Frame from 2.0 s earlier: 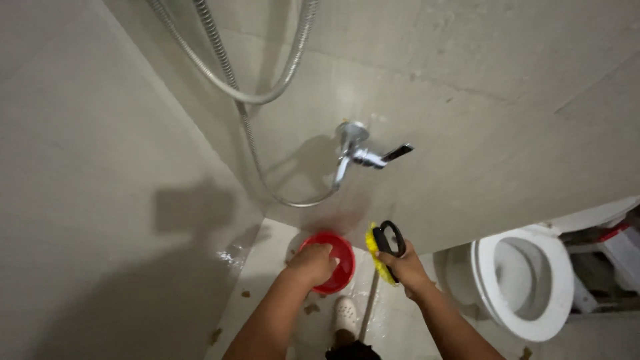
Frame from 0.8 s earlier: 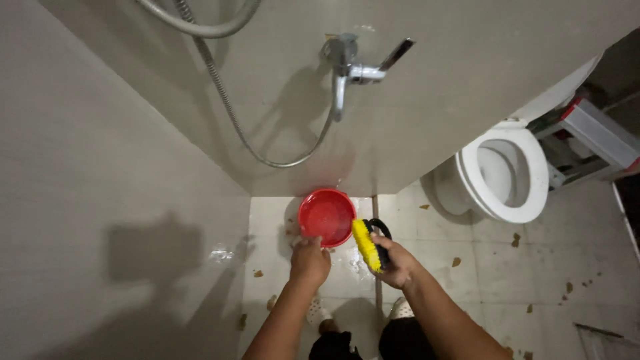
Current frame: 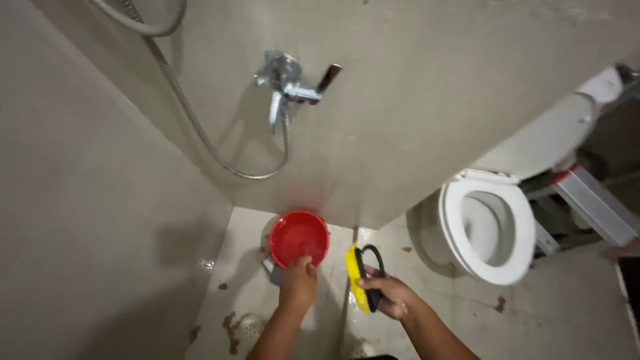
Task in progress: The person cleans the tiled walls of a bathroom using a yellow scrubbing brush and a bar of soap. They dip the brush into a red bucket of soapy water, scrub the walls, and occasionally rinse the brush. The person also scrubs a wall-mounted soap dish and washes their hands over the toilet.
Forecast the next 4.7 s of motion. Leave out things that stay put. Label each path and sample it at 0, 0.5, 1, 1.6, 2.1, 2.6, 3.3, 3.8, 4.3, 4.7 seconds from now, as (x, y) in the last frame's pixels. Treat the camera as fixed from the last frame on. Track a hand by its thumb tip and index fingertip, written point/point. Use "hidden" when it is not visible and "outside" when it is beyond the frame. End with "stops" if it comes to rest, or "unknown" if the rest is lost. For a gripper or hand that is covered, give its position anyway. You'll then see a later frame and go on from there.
yellow scrub brush with black handle: (363, 277) (329, 274) (318, 246) (319, 245) (317, 239) (356, 113) (411, 133) (373, 207) (411, 185) (483, 160)
left hand: (309, 266)/(308, 259) (297, 283)/(299, 275) (296, 257)/(297, 245) (298, 258)/(296, 253) (298, 245)/(298, 233) (341, 208)/(357, 200) (338, 195)/(363, 195) (345, 202)/(358, 195) (372, 195)/(395, 194) (371, 197)/(396, 197)
right hand: (358, 283)/(354, 269) (326, 279)/(325, 268) (312, 252)/(318, 243) (310, 248)/(310, 247) (318, 245)/(315, 237) (361, 133)/(354, 122) (408, 146)/(409, 141) (386, 204)/(372, 199) (424, 186)/(419, 184) (479, 170)/(485, 166)

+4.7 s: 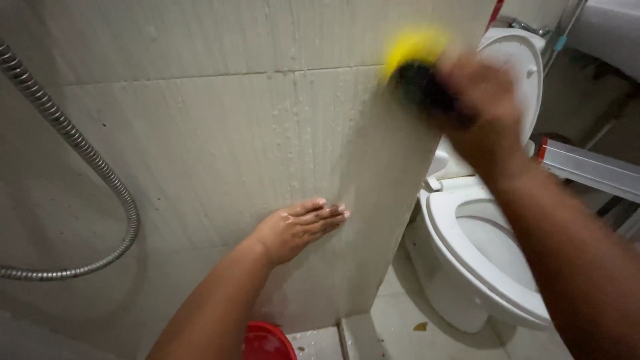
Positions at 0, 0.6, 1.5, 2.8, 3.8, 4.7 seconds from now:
yellow scrub brush with black handle: (424, 78) (382, 206) (373, 149) (155, 122) (212, 128) outside
left hand: (310, 235)/(344, 219) (286, 229)/(316, 208) (283, 228)/(309, 204) (183, 237)/(199, 198) (198, 286)/(215, 248) outside
right hand: (430, 104)/(433, 80) (401, 204)/(384, 198) (389, 155)/(380, 144) (196, 126)/(139, 99) (238, 142)/(210, 111) outside

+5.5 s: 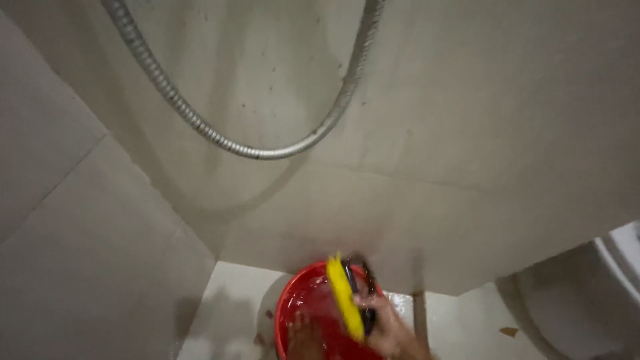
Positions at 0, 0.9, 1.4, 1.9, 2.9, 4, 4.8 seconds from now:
yellow scrub brush with black handle: (351, 296) (546, 202) outside outside outside (378, 170) (368, 359)
left hand: (351, 317)/(349, 287) (426, 243)/(472, 225) (470, 222)/(529, 204) (458, 222)/(518, 203) (342, 241)/(302, 186) (349, 272)/(315, 236) outside/(340, 345)
right hand: (355, 298)/(347, 288) (586, 193)/(564, 172) outside unknown

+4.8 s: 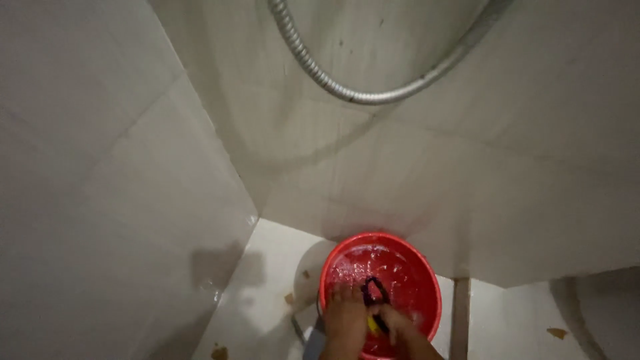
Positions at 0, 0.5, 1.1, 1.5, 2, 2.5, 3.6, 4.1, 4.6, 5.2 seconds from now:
yellow scrub brush with black handle: (375, 305) (386, 287) (370, 264) hidden outside outside outside (424, 124) (443, 239) outside
left hand: (363, 303)/(352, 286) (364, 335)/(355, 316) (320, 233)/(302, 201) (392, 115)/(329, 61) (399, 106)/(359, 33) (387, 116)/(352, 52) (375, 135)/(361, 61) (380, 183)/(367, 129) (414, 245)/(409, 202) (593, 327)/(552, 256)
right hand: (369, 311)/(362, 316) (369, 321)/(368, 310) (378, 276)/(365, 264) unknown

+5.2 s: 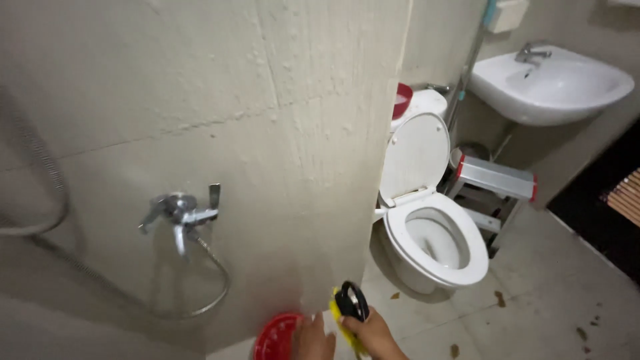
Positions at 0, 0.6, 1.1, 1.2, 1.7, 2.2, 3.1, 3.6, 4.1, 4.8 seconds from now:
yellow scrub brush with black handle: (349, 312) (291, 323) outside outside outside outside (192, 351) (184, 326) (176, 314) (159, 302)
small white soap bar: hidden hidden hidden hidden outside outside hidden hidden (180, 349) outside
left hand: (333, 338)/(317, 313) (275, 359)/(242, 341) outside unknown
right hand: (341, 321)/(344, 314) (287, 331)/(287, 319) outside outside outside outside outside/(190, 350) (179, 344)/(177, 324) (194, 329)/(176, 292) (176, 296)/(148, 295)

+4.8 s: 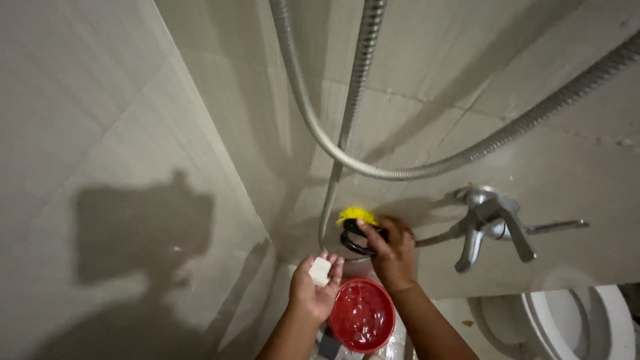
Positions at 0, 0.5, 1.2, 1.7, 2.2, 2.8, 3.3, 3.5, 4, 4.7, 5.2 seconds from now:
yellow scrub brush with black handle: (361, 231) (354, 223) (353, 246) (388, 237) (430, 183) (420, 222) (414, 208) (348, 259) (404, 193) (349, 219) (327, 285)
small white soap bar: (320, 271) (317, 274) (310, 284) (345, 283) (331, 281) (335, 280) (332, 276) (324, 275) (327, 279) (316, 290) hidden
left hand: (311, 257)/(325, 253) (309, 260)/(325, 260) (305, 269)/(316, 270) (333, 264)/(349, 266) (324, 268)/(336, 271) (325, 265)/(338, 264) (324, 261)/(336, 260) (317, 254)/(333, 255) (313, 263)/(334, 261) (303, 273)/(322, 269) (295, 262)/(313, 257)
right hand: (371, 234)/(361, 221) (364, 228)/(352, 215) (350, 270)/(361, 235) (371, 254)/(404, 229) (401, 197)/(455, 185) (398, 225)/(436, 218) (387, 218)/(424, 204) (351, 277)/(372, 244) (387, 213)/(420, 184) (367, 225)/(358, 208) (341, 307)/(336, 268)

